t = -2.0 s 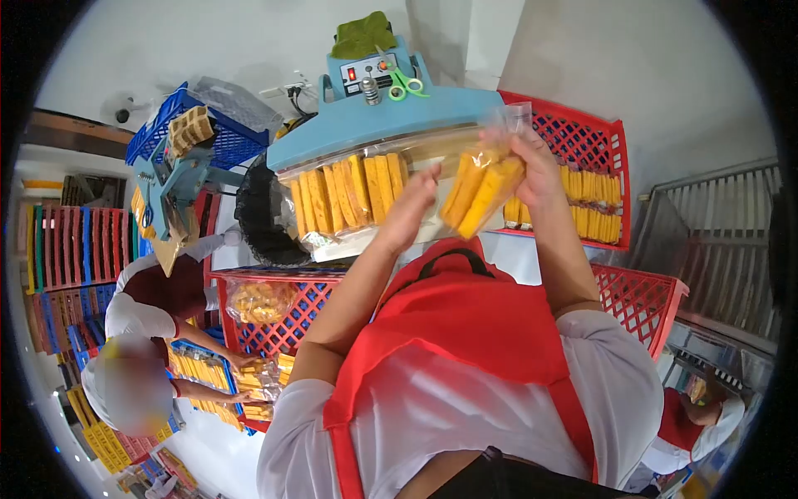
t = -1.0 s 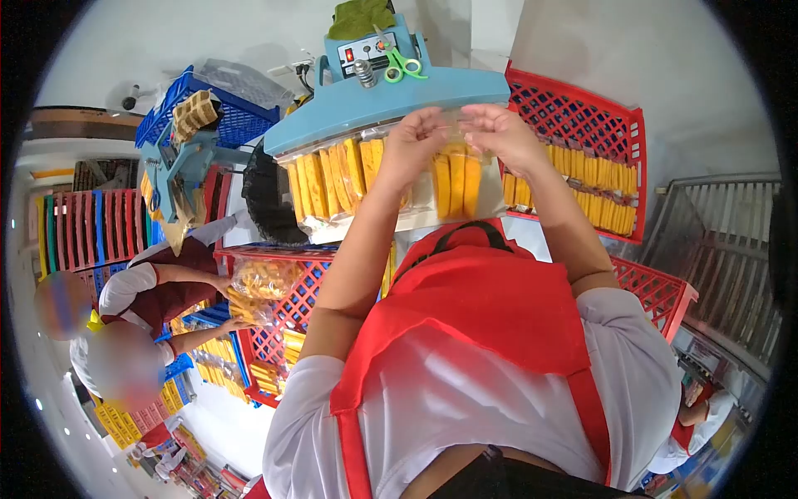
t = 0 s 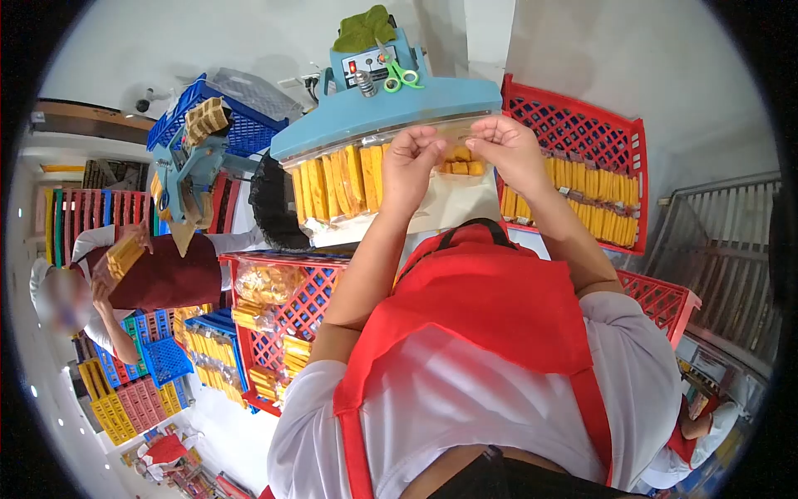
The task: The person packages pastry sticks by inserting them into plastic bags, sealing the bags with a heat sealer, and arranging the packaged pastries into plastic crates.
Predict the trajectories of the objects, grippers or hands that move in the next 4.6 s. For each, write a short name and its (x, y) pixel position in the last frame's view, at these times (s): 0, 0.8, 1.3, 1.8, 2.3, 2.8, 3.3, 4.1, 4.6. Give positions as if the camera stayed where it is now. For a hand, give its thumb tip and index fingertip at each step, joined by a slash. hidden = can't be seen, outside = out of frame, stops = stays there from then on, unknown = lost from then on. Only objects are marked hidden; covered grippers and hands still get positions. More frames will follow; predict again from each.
clear bag of yellow pastry sticks: (460, 160) (464, 188) (462, 193) (459, 193) (465, 187) (482, 188) (469, 164) (430, 166) (426, 166)
left hand: (440, 146)/(434, 133) (445, 153)/(437, 135) (442, 155)/(436, 154) (448, 160)/(453, 149) (446, 154)/(449, 148) (466, 155)/(461, 147) (453, 130)/(443, 125) (410, 209)/(413, 185) (406, 215)/(403, 192)
right hand: (471, 145)/(468, 126) (473, 147)/(471, 130) (473, 150)/(472, 130) (462, 158)/(458, 152) (473, 151)/(470, 155) (485, 143)/(483, 146) (472, 136)/(475, 128) (426, 142)/(439, 132) (424, 159)/(429, 144)

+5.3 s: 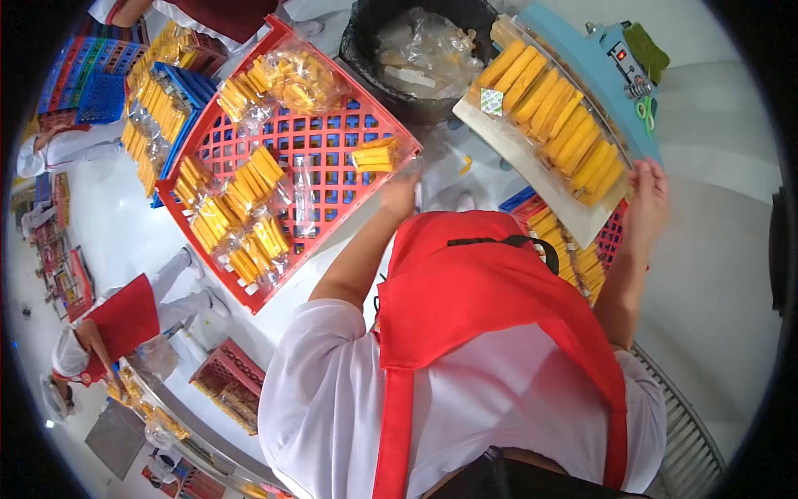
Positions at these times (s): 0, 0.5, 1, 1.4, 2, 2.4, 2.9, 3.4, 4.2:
clear bag of yellow pastry sticks: (375, 156) (375, 156) (395, 133) (415, 89) (456, 47) (488, 69) (596, 117) (641, 228) (611, 239)
left hand: (406, 183)/(410, 172) (419, 175)/(417, 167) (384, 147)/(382, 147) outside (460, 40)/outside (485, 13)/(533, 17) (647, 80)/(669, 106) (661, 252)/(674, 223) (654, 231)/(655, 231)
right hand: (648, 168)/(643, 163) (594, 168)/(593, 160) (555, 155)/(551, 147) (490, 101)/(435, 113) (587, 116)/(536, 59) (590, 100)/(573, 48) (681, 143)/(673, 110) (653, 252)/(668, 247) (655, 257)/(654, 252)

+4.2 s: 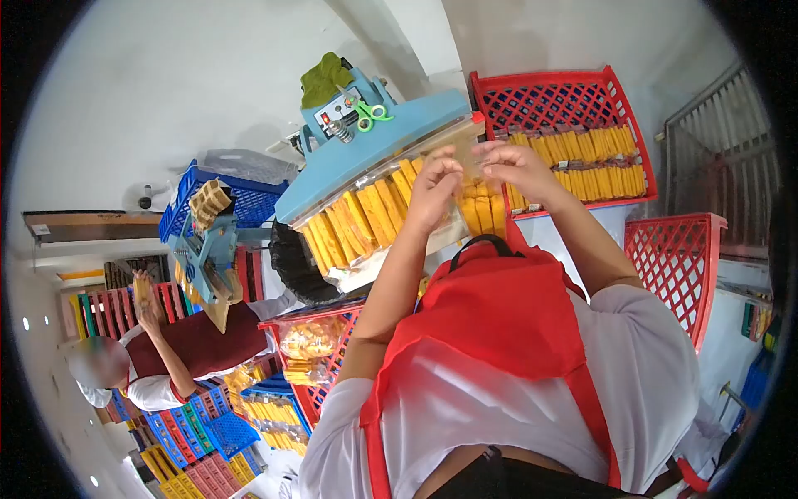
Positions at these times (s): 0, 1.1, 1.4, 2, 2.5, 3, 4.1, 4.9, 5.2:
clear bag of yellow pastry sticks: (480, 202) (489, 208) (487, 209) (490, 203) (487, 179) (479, 162) (458, 174) (438, 176) (438, 176)
left hand: (455, 168)/(458, 164) (470, 174)/(476, 171) (474, 178)/(477, 170) (475, 179)/(475, 173) (473, 147)/(467, 143) (457, 138)/(442, 137) (437, 223)/(423, 190) (435, 223)/(420, 189) (400, 224)/(390, 205)
right hand: (489, 169)/(484, 169) (491, 158)/(491, 138) (488, 158)/(484, 142) (495, 167)/(490, 170) (487, 135)/(486, 140) (470, 138)/(465, 136) (450, 149)/(456, 142) (448, 149)/(453, 146) (433, 106)/(433, 108)

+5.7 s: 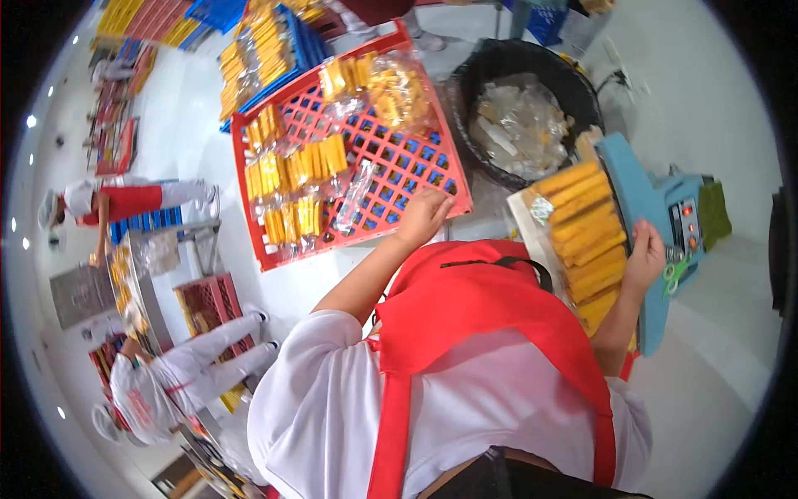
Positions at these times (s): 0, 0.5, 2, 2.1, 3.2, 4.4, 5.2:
clear bag of yellow pastry sticks: (330, 156) (330, 156) (383, 150) (385, 118) (439, 77) (486, 78) (459, 124)
left hand: (454, 207)/(449, 210) (379, 227)/(378, 233) (211, 145)/(202, 136) (218, 118)/(198, 89) (371, 119)/(353, 49) (419, 169)/(348, 72) (357, 186)/(352, 94)
right hand: (643, 225)/(640, 222) (585, 175)/(585, 173) (382, 165)/(346, 165) (389, 163)/(352, 146) (441, 132)/(439, 103) (419, 149)/(429, 92) (559, 170)/(541, 134)

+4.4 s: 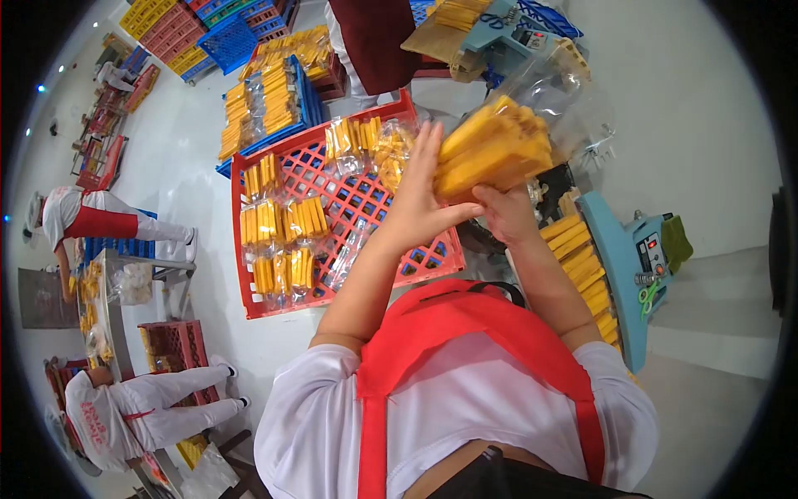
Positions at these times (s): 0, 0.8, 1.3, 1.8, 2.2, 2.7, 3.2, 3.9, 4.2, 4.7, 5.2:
clear bag of yellow pastry sticks: (496, 147) (476, 183) (476, 178) (463, 194) (485, 196) (500, 197) (518, 203) (494, 197) (501, 209) (526, 248) (526, 239)
single yellow pastry stick: hidden hidden hidden hidden hidden hidden (581, 181) (621, 272) (619, 265) stops
left hand: (475, 205)/(436, 123) (436, 211)/(427, 141) (435, 204)/(427, 142) (412, 171)/(437, 139) (443, 180)/(464, 142) (472, 183)/(490, 144) (474, 186)/(499, 162) (468, 186)/(488, 171) (496, 195)/(514, 176) (516, 217)/(533, 198) (506, 215)/(524, 199)
right hand: (474, 190)/(480, 150) (575, 201)/(565, 179) (594, 213)/(585, 199) (542, 231)/(530, 204) (537, 220)/(533, 197) (554, 219)/(552, 202) (583, 234)/(583, 222) (630, 302)/(626, 300) (620, 301)/(620, 298) (591, 286)/(598, 261) (600, 293)/(605, 273)

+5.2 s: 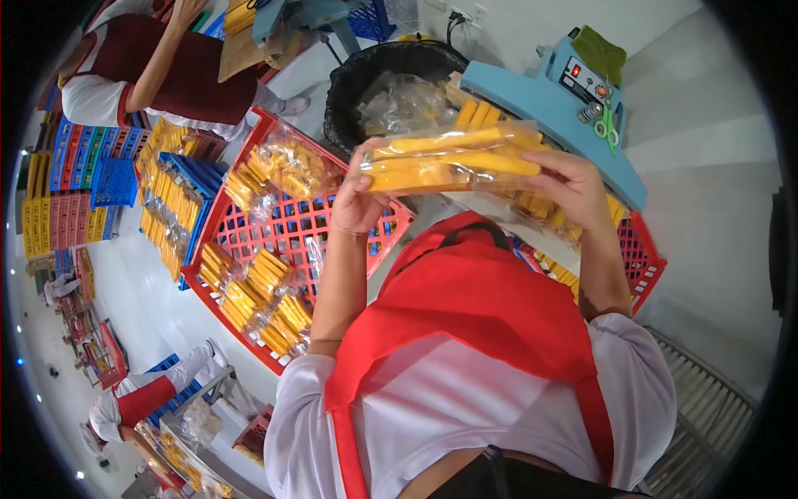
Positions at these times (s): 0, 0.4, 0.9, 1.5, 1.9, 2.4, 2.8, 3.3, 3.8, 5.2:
clear bag of yellow pastry sticks: (434, 162) (438, 183) (422, 173) (378, 152) (377, 162) (409, 176) (405, 179) (405, 183) (396, 183) (394, 145)
single yellow pastry stick: (531, 141) (531, 141) (531, 141) (550, 131) (528, 158) (461, 169) (439, 171) (403, 171) hidden hidden
left hand: (369, 181)/(383, 142) (380, 191)/(392, 136) (367, 180)/(372, 138) (321, 172)/(330, 138) (323, 178)/(330, 135) (359, 184)/(364, 137) (353, 190)/(362, 136) (339, 176)/(362, 135) (363, 194)/(367, 140) (338, 133)/(385, 112)
right hand: (532, 182)/(523, 156) (514, 203)/(504, 180) (543, 184)/(539, 172) (576, 166)/(574, 149) (570, 181)/(565, 163) (518, 194)/(517, 173) (502, 192)/(502, 164) (498, 205)/(496, 183) (468, 208)/(445, 163) (334, 113)/(336, 129)

